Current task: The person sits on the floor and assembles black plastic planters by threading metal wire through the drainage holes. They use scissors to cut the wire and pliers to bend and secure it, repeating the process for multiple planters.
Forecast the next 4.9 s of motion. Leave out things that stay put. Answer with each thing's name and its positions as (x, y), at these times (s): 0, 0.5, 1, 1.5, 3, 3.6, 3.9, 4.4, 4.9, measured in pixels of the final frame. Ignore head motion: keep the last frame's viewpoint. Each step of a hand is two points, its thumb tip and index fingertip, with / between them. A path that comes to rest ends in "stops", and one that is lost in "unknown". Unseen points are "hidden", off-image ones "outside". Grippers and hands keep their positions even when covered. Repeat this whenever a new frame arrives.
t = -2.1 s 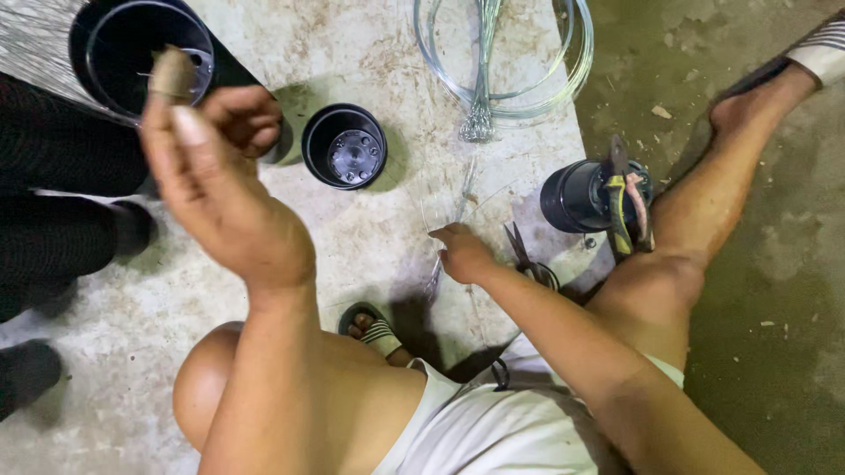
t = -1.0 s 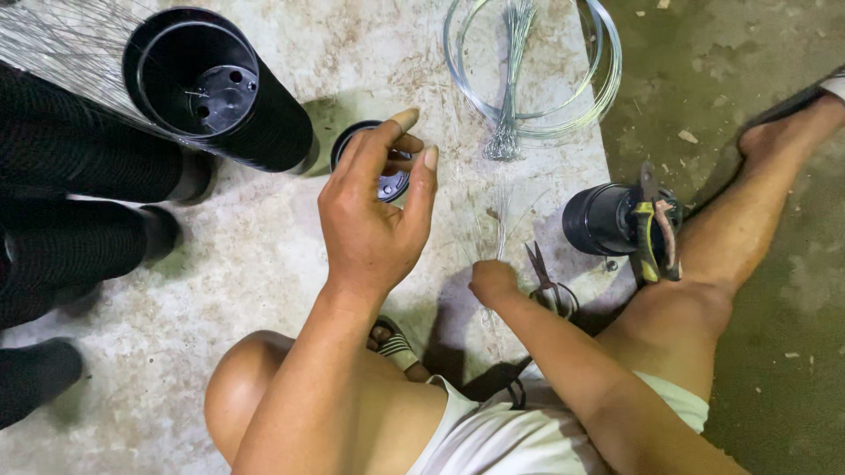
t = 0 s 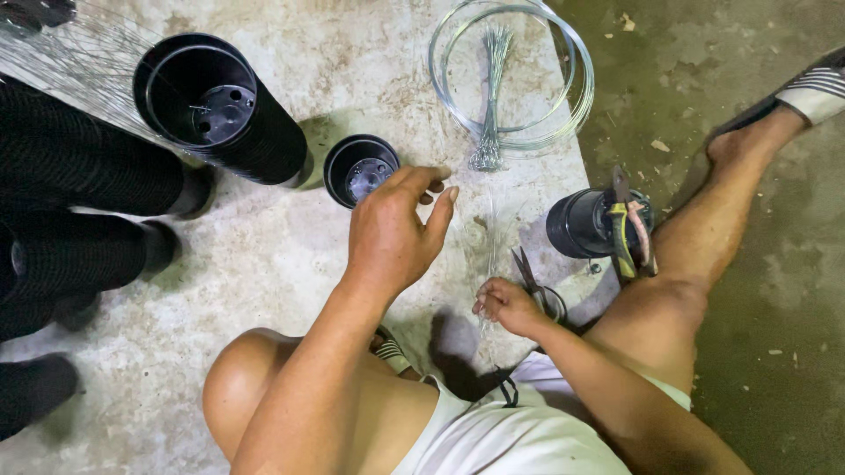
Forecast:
thin three-strand wire hanger: (490, 264) (500, 248) (527, 238) (548, 205) (443, 250) (448, 253) (471, 251) (543, 225) (547, 232)
left hand: (451, 194)/(443, 178) (484, 264)/(479, 251) (485, 281)/(498, 269) (481, 300)/(501, 280) (413, 160)/(424, 153) (425, 163)/(435, 156) (461, 178)/(467, 170) (540, 236)/(544, 228) (551, 244)/(552, 237)
right hand: (481, 297)/(478, 298) (499, 275)/(493, 274) (521, 250)/(517, 250) (543, 265)/(537, 261) (471, 322)/(466, 324) (469, 331)/(465, 335) (470, 332)/(464, 330) (566, 225)/(563, 204) (564, 229)/(564, 227)

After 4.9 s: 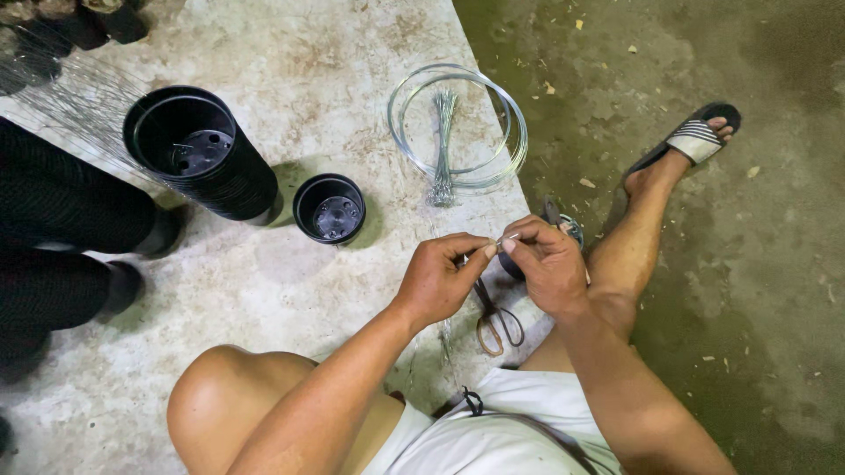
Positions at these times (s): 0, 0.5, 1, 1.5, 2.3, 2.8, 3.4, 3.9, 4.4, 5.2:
thin three-strand wire hanger: (491, 245) (489, 247) (489, 259) (487, 259) (476, 249) (470, 230) (468, 249) (475, 249) (462, 243) (446, 227)
left hand: (492, 252)/(494, 248) (487, 254)/(489, 248) (486, 264)/(489, 256) (484, 266)/(488, 258) (458, 262)/(456, 260) (455, 244)/(450, 226) (464, 239)/(465, 225) (470, 243)/(475, 226) (448, 225)/(455, 219) (414, 199)/(420, 198)
right hand: (507, 245)/(507, 243) (508, 245)/(509, 243) (510, 261)/(507, 250) (501, 262)/(502, 254) (569, 227)/(579, 209) (491, 258)/(488, 256) (484, 272)/(478, 273) (492, 264)/(489, 268) (491, 279)/(485, 270) (520, 272)/(516, 269)

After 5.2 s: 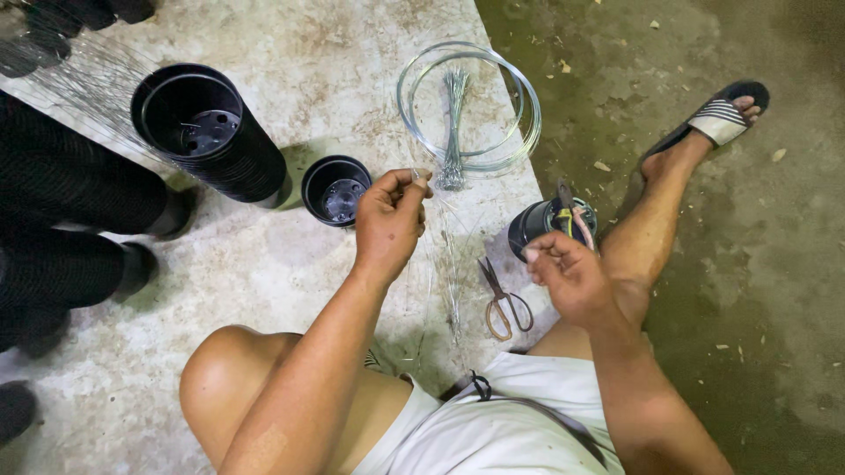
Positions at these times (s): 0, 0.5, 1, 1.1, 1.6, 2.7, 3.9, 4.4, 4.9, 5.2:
black plastic planter pot: (337, 190) (337, 190) (337, 190) (337, 190) (337, 190) (337, 190) (334, 189) (331, 189) (441, 223) (472, 261)
thin three-strand wire hanger: (456, 211) (477, 214) (473, 218) (473, 219) (479, 224) (451, 240) (484, 200) (491, 192) (550, 130) (529, 121)
left hand: (423, 182)/(429, 181) (439, 196)/(439, 181) (438, 194)/(435, 183) (445, 199)/(441, 186) (451, 214)/(452, 192) (407, 182)/(416, 149) (356, 214)/(356, 217) (352, 204)/(357, 205) (433, 186)/(423, 199) (466, 226)/(473, 227)
right hand: (530, 258)/(526, 255) (555, 257)/(550, 252) (516, 286)/(513, 272) (520, 282)/(517, 261) (536, 264)/(533, 263) (490, 316)/(489, 312) (490, 301)/(490, 293) (493, 293)/(492, 284) (505, 226)/(509, 214) (496, 225)/(501, 213)

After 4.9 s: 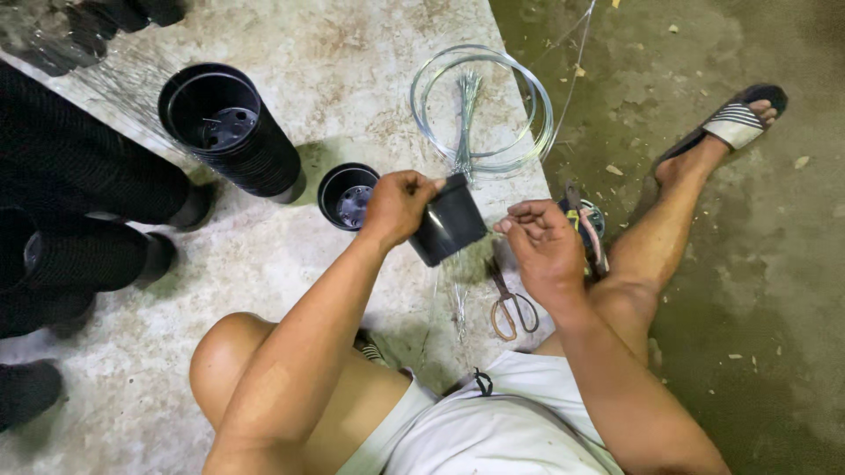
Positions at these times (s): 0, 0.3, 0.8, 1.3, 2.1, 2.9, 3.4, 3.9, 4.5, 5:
black plastic planter pot: (446, 220) (476, 258) (476, 251) (465, 243) (463, 253) (474, 289) (470, 269) (479, 275) (482, 273) (465, 285)
thin three-strand wire hanger: (554, 132) (534, 123) (513, 134) (482, 130) (465, 141) (472, 156) (578, 188) (573, 167) (577, 145) (531, 142)
left hand: (440, 185)/(430, 197) (470, 223)/(477, 225) (468, 240)/(477, 225) (469, 242)/(469, 228) (473, 237)/(471, 231) (489, 250)/(489, 248) (495, 277)/(499, 264) (493, 270)/(494, 264) (498, 263)/(491, 250) (494, 252)/(492, 251)
right hand: (508, 225)/(513, 214) (499, 223)/(504, 212) (497, 233)/(499, 218) (492, 235)/(493, 220) (485, 238)/(486, 223) (496, 261)/(498, 252) (500, 274)/(506, 267) (503, 276)/(505, 268) (505, 259)/(503, 257) (508, 262)/(505, 258)

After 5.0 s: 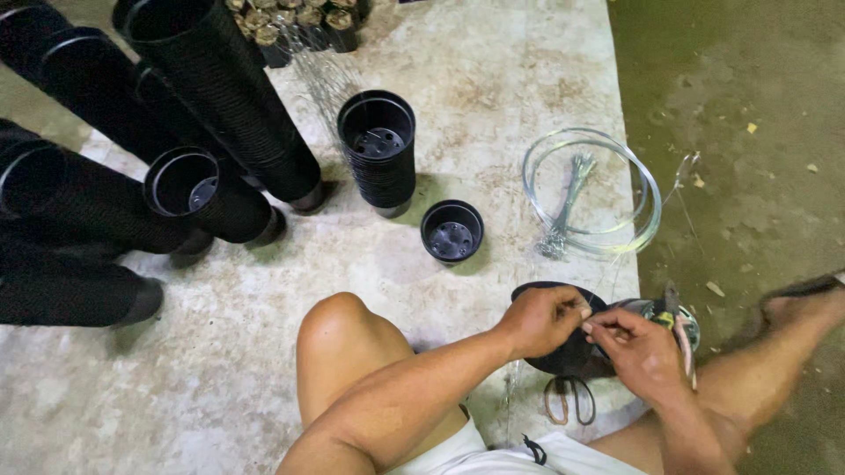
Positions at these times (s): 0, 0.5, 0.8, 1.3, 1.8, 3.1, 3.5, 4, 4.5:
black plastic planter pot: (565, 332) (556, 342) (555, 349) (555, 350) (555, 352) (551, 324) (549, 316) stops
thin three-strand wire hanger: (650, 224) (676, 239) (666, 253) (662, 247) (683, 225) (653, 231) (651, 233) (629, 220) (622, 218)
left hand: (585, 314)/(581, 313) (584, 313)/(582, 310) (590, 325)/(590, 319) (596, 324)/(595, 316) (589, 324)/(583, 316) (552, 249)/(557, 260) (530, 226)/(538, 247) stops
right hand: (589, 330)/(586, 325) (588, 334)/(588, 334) (585, 333)/(591, 328) (593, 348)/(591, 341) (585, 342)/(581, 335) (684, 328)/(689, 330) (668, 344)/(667, 334) (644, 332)/(643, 320) (630, 315)/(635, 309)

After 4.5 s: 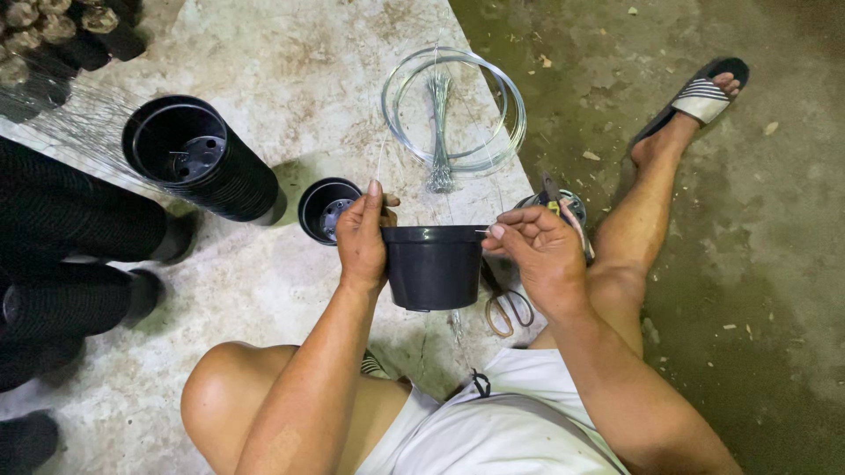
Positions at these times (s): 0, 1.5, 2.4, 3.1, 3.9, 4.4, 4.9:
black plastic planter pot: (433, 267) (438, 266) (439, 259) (442, 258) (444, 271) (470, 226) (466, 217)
left hand: (372, 188)/(396, 206) (376, 190)/(397, 211) (385, 194)/(398, 221) (392, 195)/(400, 226) (400, 194)/(408, 214) (472, 258)/(475, 246) (475, 264)/(475, 254)
right hand: (500, 229)/(503, 221) (504, 226)/(506, 221) (500, 224)/(505, 222) (501, 228)/(501, 228) (496, 260)/(490, 245) (488, 262)/(494, 246) (488, 263)/(492, 254)

